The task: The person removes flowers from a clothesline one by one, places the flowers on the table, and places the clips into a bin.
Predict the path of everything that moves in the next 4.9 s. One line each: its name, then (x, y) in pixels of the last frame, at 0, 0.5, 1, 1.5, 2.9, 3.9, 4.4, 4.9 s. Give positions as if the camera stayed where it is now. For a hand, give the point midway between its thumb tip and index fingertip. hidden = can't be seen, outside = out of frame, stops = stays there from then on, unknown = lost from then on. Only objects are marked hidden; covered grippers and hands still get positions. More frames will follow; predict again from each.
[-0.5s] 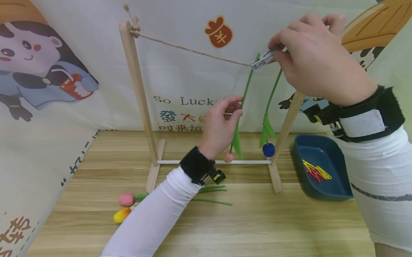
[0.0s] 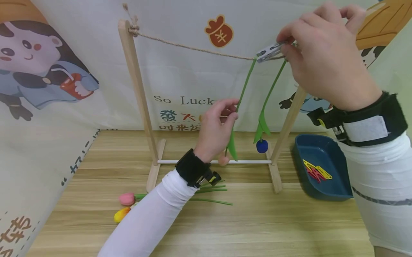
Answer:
peach tulip: (233, 128) (222, 141) (209, 157) (200, 173) (184, 194) (183, 199) stops
gray clothespin: (270, 52) (279, 63) (286, 99) (304, 128) (316, 162) (309, 171) stops
left hand: (232, 110) (223, 122) (215, 138) (207, 156) (194, 182) (193, 181) (200, 167) (216, 142)
right hand: (274, 47) (282, 64) (286, 102) (300, 129) (310, 159) (309, 160) (314, 144) (320, 115)

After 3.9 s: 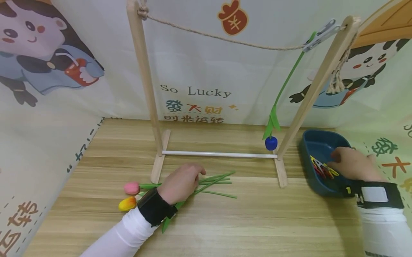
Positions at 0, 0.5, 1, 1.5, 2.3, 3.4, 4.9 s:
blue tulip: (276, 104) (276, 104) (276, 104) (276, 104) (276, 103) (265, 119) (185, 151)
gray clothespin: (321, 36) (321, 36) (321, 36) (321, 36) (322, 37) (335, 30) (334, 138)
left hand: (197, 173) (206, 161) (223, 136) (244, 111) (271, 95) (264, 104) (200, 145)
right hand: (317, 157) (324, 141) (334, 112) (340, 66) (323, 30) (342, 22) (325, 138)

